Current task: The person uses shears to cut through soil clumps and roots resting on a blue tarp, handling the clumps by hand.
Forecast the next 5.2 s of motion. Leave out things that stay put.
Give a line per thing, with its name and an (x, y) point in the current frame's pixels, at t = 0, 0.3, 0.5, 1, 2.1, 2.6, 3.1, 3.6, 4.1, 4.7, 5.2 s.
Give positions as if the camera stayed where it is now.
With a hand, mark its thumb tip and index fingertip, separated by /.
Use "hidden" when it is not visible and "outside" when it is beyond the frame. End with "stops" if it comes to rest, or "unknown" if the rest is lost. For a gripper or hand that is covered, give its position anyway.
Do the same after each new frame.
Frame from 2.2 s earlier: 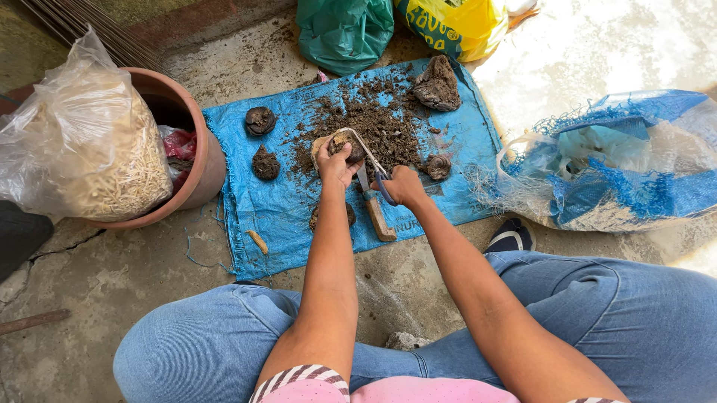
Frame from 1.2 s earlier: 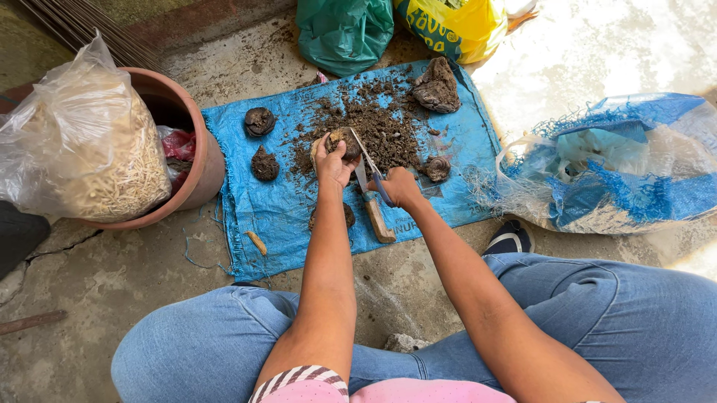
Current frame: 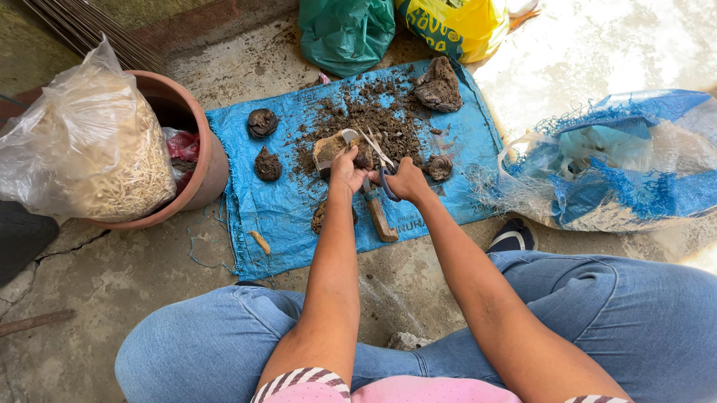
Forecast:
blue-handled scissors: (383, 165) (380, 167) (385, 170) (376, 162) (366, 167) (372, 169) (379, 167) (381, 162) (376, 161) stops
soil clump with pale grey face: (357, 154) (357, 158) (355, 154) (354, 145) (342, 137) (344, 143) (353, 144) (357, 148) (354, 143) stops
left hand: (354, 144)/(357, 141) (353, 149)/(346, 143) (352, 147)/(343, 141) (347, 141)/(344, 129) (335, 134)/(328, 124) (337, 136)/(327, 127) (352, 140)/(340, 132) (355, 142)/(350, 136) (349, 138)/(342, 129) (338, 140)/(336, 131) (350, 140)/(342, 130)
right hand: (370, 177)/(404, 172) (375, 180)/(400, 184) (377, 183)/(400, 186) (363, 169)/(386, 190) (352, 181)/(383, 182) (369, 191)/(391, 193) (373, 182)/(395, 185) (368, 175)/(399, 174) (364, 173)/(395, 178) (369, 176)/(394, 191) (371, 181)/(392, 189)

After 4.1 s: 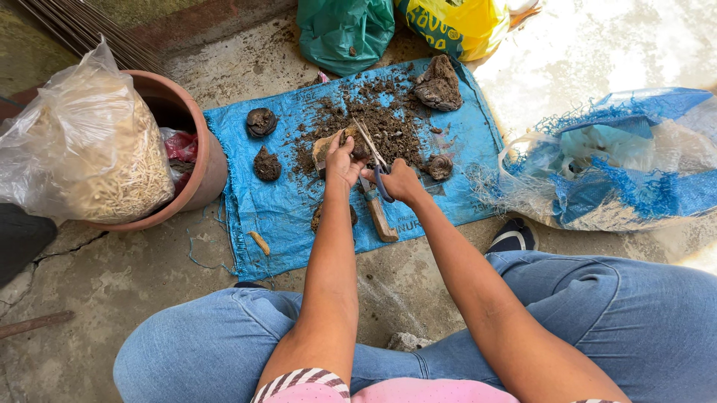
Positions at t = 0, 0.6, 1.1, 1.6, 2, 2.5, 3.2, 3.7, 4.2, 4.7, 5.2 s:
right hand: (364, 173)/(395, 178) (369, 176)/(394, 191) (371, 181)/(392, 189) (373, 173)/(401, 176) (376, 182)/(400, 188) (366, 171)/(393, 186) (378, 187)/(403, 195) (369, 174)/(388, 189) (375, 184)/(391, 194) (375, 176)/(398, 189) (375, 183)/(402, 194)

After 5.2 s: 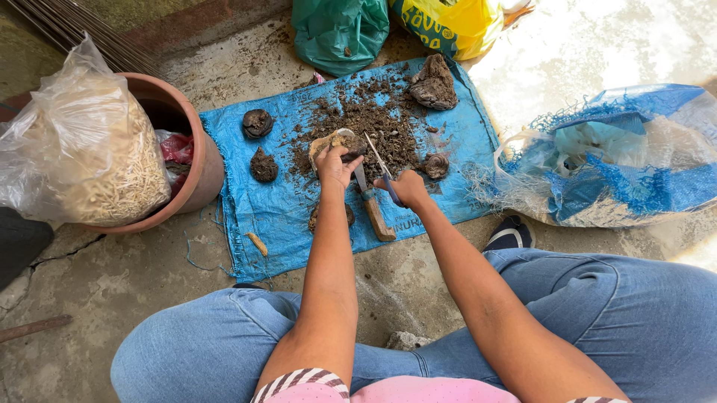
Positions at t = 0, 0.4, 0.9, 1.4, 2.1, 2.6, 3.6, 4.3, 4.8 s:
left hand: (345, 147)/(339, 140) (346, 144)/(341, 133) (356, 140)/(349, 127) (353, 145)/(343, 136) (356, 140)/(349, 131) (354, 142)/(351, 133) (357, 140)/(354, 132) (358, 143)/(356, 135) (349, 136)/(345, 135)
right hand: (375, 184)/(402, 195) (369, 174)/(394, 185) (364, 169)/(395, 180) (375, 183)/(403, 191) (376, 180)/(394, 189) (372, 176)/(394, 182) (373, 173)/(394, 187) (389, 186)/(403, 193) (373, 176)/(407, 169)

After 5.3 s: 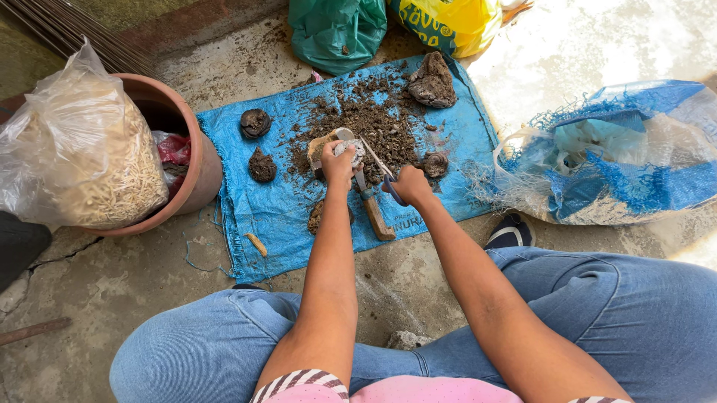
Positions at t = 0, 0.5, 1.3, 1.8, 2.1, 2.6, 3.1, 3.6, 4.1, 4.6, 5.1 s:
blue-handled scissors: (385, 172) (384, 161) (378, 167) (380, 167) (378, 165) (380, 165) (377, 163) (378, 169) (380, 169) (389, 160) (395, 158)
soil clump with pale grey face: (350, 151) (352, 145) (344, 144) (350, 146) (343, 141) (351, 143) (349, 140) (350, 150) (350, 147) (336, 143) (338, 151)
left hand: (353, 145)/(345, 143) (351, 138)/(347, 132) (341, 137)/(336, 134) (351, 141)/(346, 136) (341, 137)/(334, 134) (353, 140)/(343, 137) (347, 135)/(339, 133) (352, 145)/(344, 142) (350, 140)/(344, 134) (340, 138)/(330, 134) (347, 153)/(337, 138)
right hand: (381, 187)/(404, 189) (372, 165)/(384, 181) (366, 176)/(389, 194) (373, 180)/(390, 193) (366, 173)/(389, 194) (370, 178)/(395, 191) (364, 175)/(387, 184) (375, 186)/(396, 190) (377, 186)/(396, 192) (389, 177)/(402, 181) (376, 189)/(389, 177)

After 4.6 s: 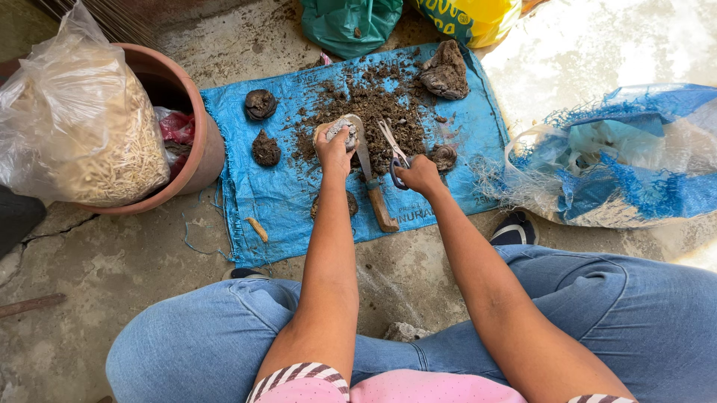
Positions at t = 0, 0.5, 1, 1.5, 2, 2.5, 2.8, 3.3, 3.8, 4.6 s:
wooden-handled knife: (371, 182) (381, 176) (378, 152) (370, 153) (366, 136) (369, 151) (367, 135) (367, 152) stops
left hand: (346, 129)/(336, 124) (354, 145)/(343, 129) (356, 146)/(340, 120) (354, 147)/(337, 121) (353, 150)/(340, 125) (351, 152)/(340, 128) stops
right hand: (396, 171)/(409, 176) (382, 183)/(396, 171) (378, 173)/(387, 168) (371, 177)/(383, 173) (368, 163)/(377, 157) (370, 176)/(378, 167) (368, 167)/(375, 162) (373, 182)/(376, 177) (367, 178)/(370, 173) (369, 177)/(371, 174)

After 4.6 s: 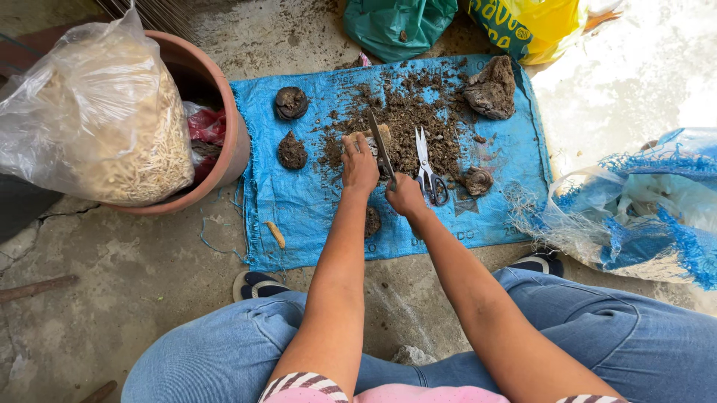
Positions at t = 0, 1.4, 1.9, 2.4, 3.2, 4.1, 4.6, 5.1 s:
wooden-handled knife: (388, 163) (388, 144) (396, 135) (395, 141) (392, 169) (401, 143) (394, 140) (393, 145)
left hand: (370, 159)/(356, 132) (374, 161)/(362, 127) (367, 158)/(358, 130) (370, 159)/(360, 129) (369, 160)/(359, 129) (358, 135)/(357, 134) (367, 155)/(357, 132) (368, 157)/(358, 135)
right hand: (388, 185)/(391, 182) (388, 174)/(393, 168) (389, 164)/(395, 158) (389, 171)/(394, 167) (392, 197)/(396, 192) (393, 172)/(398, 167) stops

